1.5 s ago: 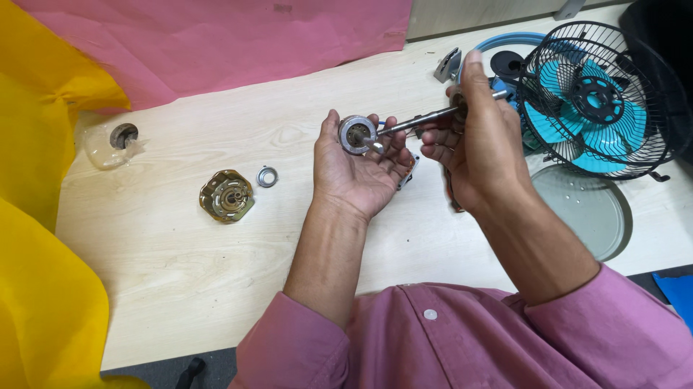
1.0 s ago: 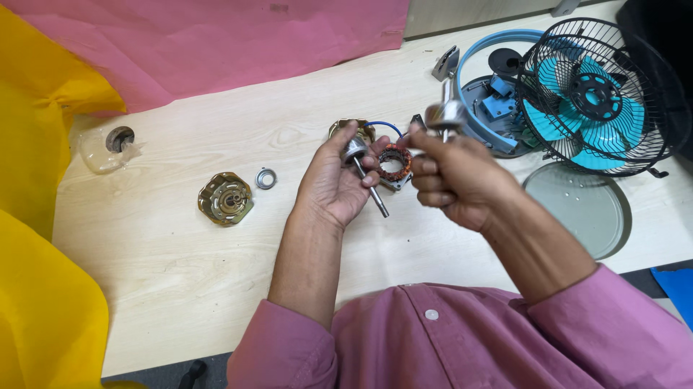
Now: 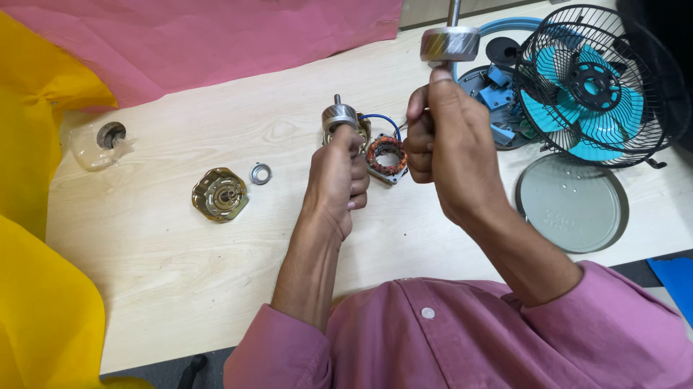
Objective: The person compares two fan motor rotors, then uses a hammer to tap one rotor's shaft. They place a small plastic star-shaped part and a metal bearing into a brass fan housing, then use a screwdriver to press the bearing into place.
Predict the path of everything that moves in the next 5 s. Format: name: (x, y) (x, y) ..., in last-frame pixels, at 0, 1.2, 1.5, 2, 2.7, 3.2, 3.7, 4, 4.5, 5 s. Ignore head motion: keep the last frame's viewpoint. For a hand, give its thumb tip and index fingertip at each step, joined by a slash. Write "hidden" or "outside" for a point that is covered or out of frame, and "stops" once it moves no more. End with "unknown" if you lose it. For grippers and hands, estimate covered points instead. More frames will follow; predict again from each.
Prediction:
shiny motor rotor with silver shaft: (340, 119) (333, 117) (343, 121) (325, 114) (322, 107) (340, 102) (336, 138) (330, 133) (324, 119) (335, 122)
motor rotor with tarnished shaft: (449, 44) (415, 90) (394, 119) (454, 94) (436, 53) (380, 94) (398, 118) (404, 107) (399, 119) (390, 88)
left hand: (353, 138)/(362, 152) (374, 168)/(331, 156) (380, 170)/(340, 157) (356, 131)/(356, 140) (318, 118)/(354, 140) (322, 121)/(345, 141) (348, 147)/(352, 162) (335, 146)/(349, 173) (320, 133)/(341, 159) (339, 136)/(353, 145)
right hand: (437, 87)/(416, 125) (417, 117)/(421, 150) (400, 132)/(411, 157) (426, 138)/(446, 156) (444, 96)/(402, 133) (388, 117)/(391, 171) (407, 130)/(415, 168) (412, 119)/(416, 159) (406, 124)/(404, 163) (399, 108)/(400, 153)

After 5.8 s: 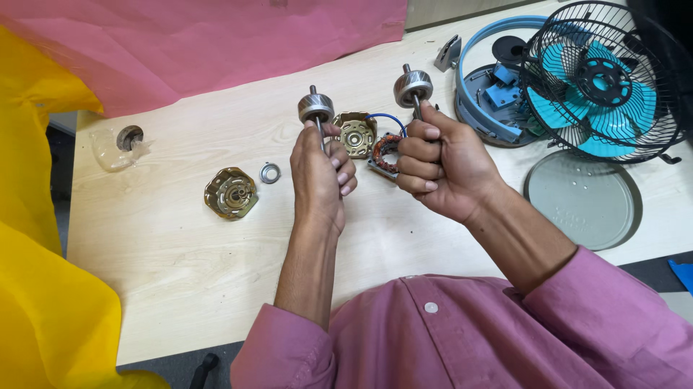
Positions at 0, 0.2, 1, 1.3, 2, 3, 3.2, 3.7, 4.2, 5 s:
shiny motor rotor with silver shaft: (315, 108) (321, 109) (328, 105) (331, 111) (317, 106) (313, 109) (328, 80) (366, 75) (391, 77) (351, 59)
motor rotor with tarnished shaft: (413, 89) (408, 84) (420, 103) (390, 136) (444, 124) (419, 107) (465, 10) (435, 26) (446, 30) (455, 71)
left hand: (310, 123)/(338, 133) (328, 123)/(349, 132) (321, 130)/(356, 131) (339, 126)/(346, 130) (312, 127)/(344, 126) (318, 119)/(338, 129) (316, 92)/(347, 110) (319, 81)/(368, 126) (349, 91)/(386, 118) (341, 63)/(375, 73)
right hand: (426, 102)/(436, 136) (423, 100)/(435, 134) (426, 120)/(426, 151) (401, 139)/(405, 170) (446, 129)/(439, 151) (425, 114)/(423, 151) (459, 53)/(429, 79) outside/(434, 86) (517, 16)/(464, 111) (548, 38)/(484, 155)

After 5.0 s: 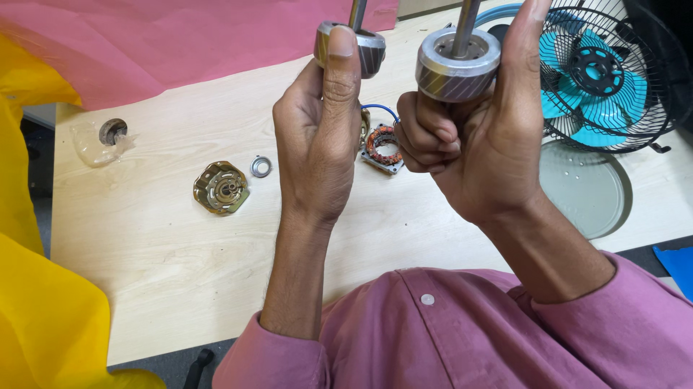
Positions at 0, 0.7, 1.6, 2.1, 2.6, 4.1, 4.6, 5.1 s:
shiny motor rotor with silver shaft: (351, 51) (369, 79) (362, 82) (371, 84) (370, 85) (376, 85) (306, 95) (305, 81)
motor rotor with tarnished shaft: (458, 65) (456, 89) (450, 94) (452, 90) (451, 89) (458, 81) (445, 55) (435, 52)
left hand: (341, 54)/(376, 66) (397, 107)/(353, 50) (399, 109)/(387, 54) (417, 106)/(403, 51) (416, 107)/(399, 48) (426, 93)/(407, 47) (257, 61)/(338, 82) (262, 61)/(356, 55)
right hand: (554, 33)/(485, 152) (565, 30)/(442, 126) (541, 31)/(449, 119) (537, 28)/(444, 119) (539, 27)/(442, 121) (538, 25)/(448, 98) (489, 23)/(413, 61) (488, 10)/(431, 24)

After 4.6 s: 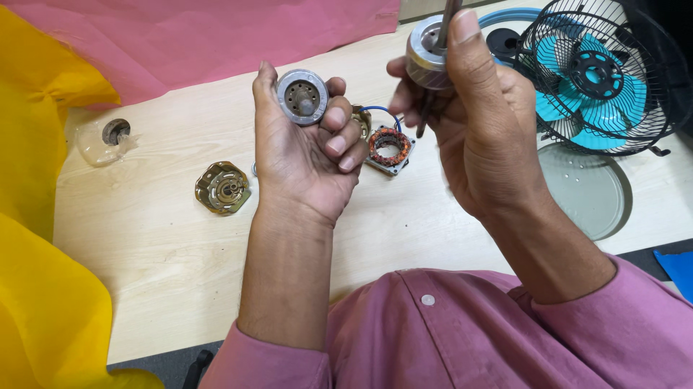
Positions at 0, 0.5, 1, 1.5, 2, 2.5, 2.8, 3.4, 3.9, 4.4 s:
shiny motor rotor with silver shaft: (302, 96) (302, 83) (302, 82) (299, 81) (295, 74) (292, 67) (293, 65) (290, 67) (303, 83) (347, 79)
motor rotor with tarnished shaft: (435, 54) (426, 51) (452, 47) (394, 116) (409, 76) (404, 100) (405, 82) (446, 67) (455, 24) (394, 44)
left hand: (254, 64)/(334, 84) (259, 64)/(350, 57) (254, 70)/(346, 55) (268, 58)/(338, 52) (251, 41)/(318, 49) (241, 48)/(310, 27) (249, 34)/(306, 21) (252, 49)/(304, 25) (265, 74)/(322, 56) (310, 76)/(384, 44)
right hand: (476, 22)/(405, 61) (475, 10)/(422, 25) outside/(436, 23) (403, 98)/(403, 89) (452, 42)/(415, 36) (428, 79)/(416, 80) (444, 45)/(406, 43) (492, 25)/(428, 51) outside/(442, 55) (378, 57)/(385, 36)

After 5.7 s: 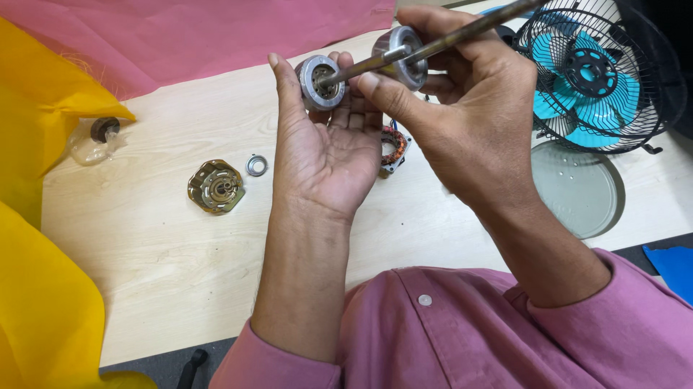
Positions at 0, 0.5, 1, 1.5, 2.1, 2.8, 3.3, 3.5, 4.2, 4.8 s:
shiny motor rotor with silver shaft: (322, 83) (328, 77) (336, 73) (328, 89) (355, 148) (374, 135) (368, 120) (363, 112) (286, 195) (292, 212)
motor rotor with tarnished shaft: (401, 59) (393, 57) (388, 60) (401, 47) (406, 113) (449, 129) (434, 58) (426, 51) (332, 53) (332, 53)
left hand: (266, 56)/(330, 60) (284, 70)/(349, 47) (290, 71)/(371, 57) (281, 85)/(354, 57) (360, 114)/(364, 123) (384, 110)/(384, 121) (378, 105)/(375, 108) (359, 99)/(367, 103) (279, 179)/(292, 192) (290, 193)/(307, 205)
right hand: (369, 89)/(401, 26) (367, 83)/(396, 15) (358, 90)/(392, 18) (358, 78)/(393, 16) (397, 120)/(414, 104) (442, 98)/(437, 112) (417, 61)/(430, 43) (401, 56)/(421, 47) (368, 159)/(373, 154) (316, 236)/(315, 228)

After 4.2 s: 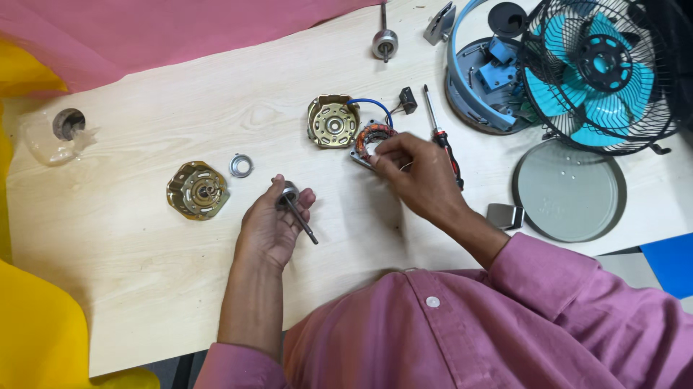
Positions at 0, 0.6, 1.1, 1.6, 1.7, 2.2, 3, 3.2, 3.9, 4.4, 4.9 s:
shiny motor rotor with silver shaft: (287, 197) (293, 217) (341, 176) (334, 177) (327, 133) (369, 34) (350, 53) stops
brass motor housing cover: (197, 190) (197, 190) (197, 190) (197, 190) (197, 190) (197, 190) (197, 190) (197, 190) (216, 190) (250, 187) (285, 170)
small silver bearing retainer ring: (241, 165) (241, 165) (241, 165) (241, 165) (241, 165) (241, 165) (271, 174) (304, 180) (306, 188) (308, 195) (308, 195)
small star-shaped retainer: (206, 191) (206, 191) (206, 191) (206, 191) (206, 191) (206, 192) (204, 198) (241, 201) (314, 194) hidden hidden
left hand: (279, 176)/(293, 189) (291, 192)/(308, 201) (299, 178)/(300, 184) (208, 195)/(196, 187) (203, 202)/(191, 191) (215, 200)/(201, 185) (210, 203)/(204, 197) (237, 207)/(241, 200) (225, 196)/(180, 187) (278, 215)/(212, 158) (308, 206)/(243, 131)
right hand: (375, 159)/(380, 152) (320, 242)/(318, 231) (366, 190)/(361, 195) (351, 190)/(355, 203) (353, 160)/(352, 170) (376, 51)/(382, 67) (280, 188)/(280, 179) (315, 196)/(316, 183) (300, 173)/(298, 185) (285, 174)/(304, 159) (282, 172)/(288, 167)

